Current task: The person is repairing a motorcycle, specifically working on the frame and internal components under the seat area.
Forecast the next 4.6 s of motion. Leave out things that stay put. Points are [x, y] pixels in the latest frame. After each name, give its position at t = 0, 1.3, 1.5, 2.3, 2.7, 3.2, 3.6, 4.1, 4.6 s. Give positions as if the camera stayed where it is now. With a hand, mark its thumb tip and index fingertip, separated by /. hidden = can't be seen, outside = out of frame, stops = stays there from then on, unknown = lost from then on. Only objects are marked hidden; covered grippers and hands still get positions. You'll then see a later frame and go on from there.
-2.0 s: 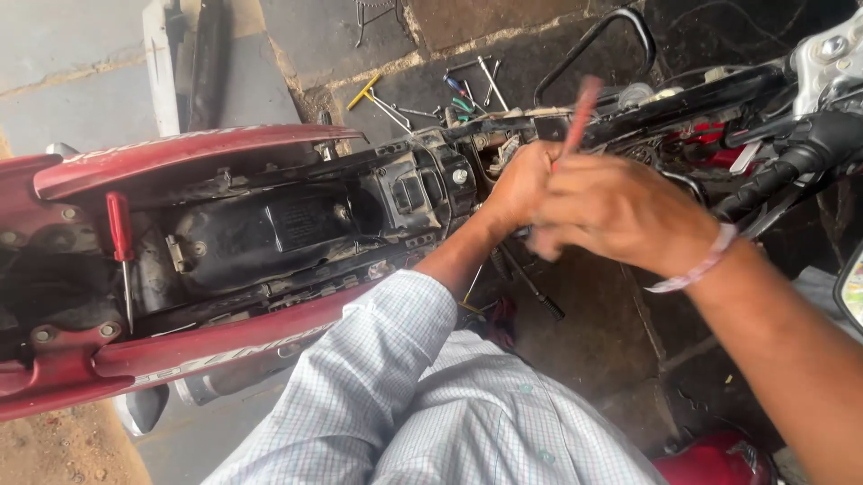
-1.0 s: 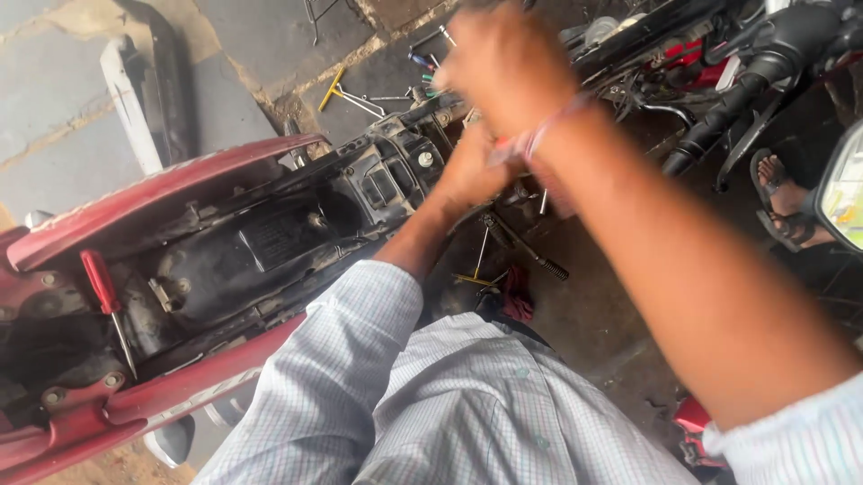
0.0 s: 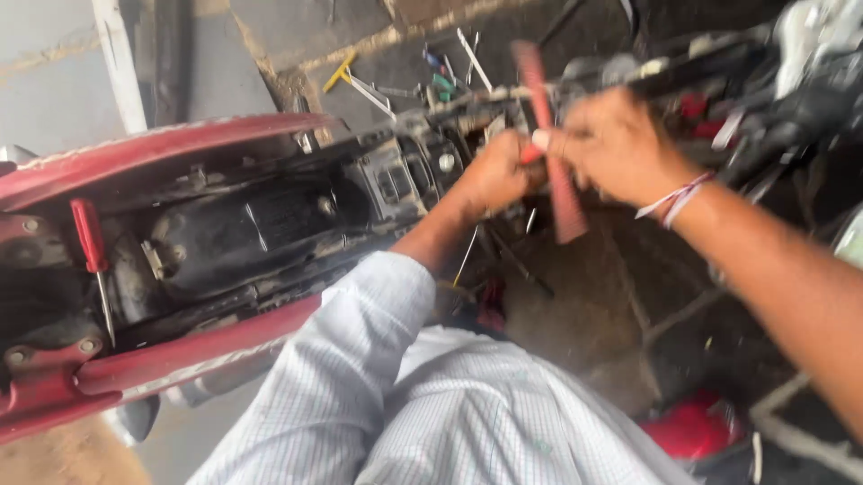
red T-handle socket wrench: [535, 151] [538, 160] [536, 163] [536, 163] [548, 152] [546, 170] [546, 168] [536, 175] [531, 170]
left hand: [548, 177]/[548, 170] [529, 191]/[552, 173] [523, 197]/[529, 192] [522, 192]/[538, 178] [555, 183]/[569, 170] [563, 188]/[572, 171] [565, 184]/[560, 178] [565, 183]/[559, 181] [555, 183]/[552, 174]
right hand: [543, 147]/[570, 161] [550, 156]/[588, 163] [557, 164]/[575, 147] [552, 152]/[579, 162] [553, 158]/[582, 148] [587, 173]/[553, 153] [554, 169]/[580, 169] [551, 173]/[549, 161] [552, 172]/[541, 142]

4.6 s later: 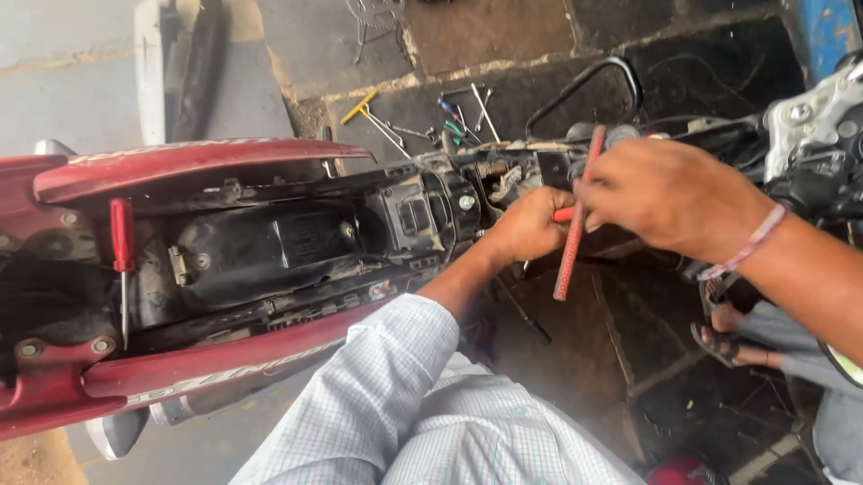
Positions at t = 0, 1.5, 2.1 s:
red T-handle socket wrench: [568, 214] [552, 189] [505, 224]
left hand: [585, 229]/[582, 220] [550, 209]/[559, 192] [552, 208]/[555, 196]
right hand: [597, 219]/[589, 190] [591, 192]/[581, 217] [508, 237]/[511, 228]

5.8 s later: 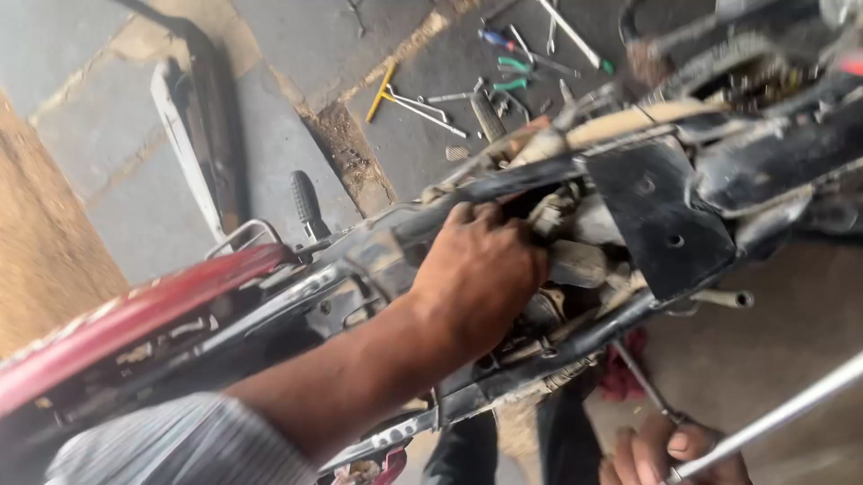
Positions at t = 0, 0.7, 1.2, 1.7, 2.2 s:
red T-handle socket wrench: hidden [625, 426] [627, 422] [633, 415] [621, 443]
left hand: [505, 283]/[518, 276] [366, 439]/[350, 411] [369, 435]/[352, 405] stops

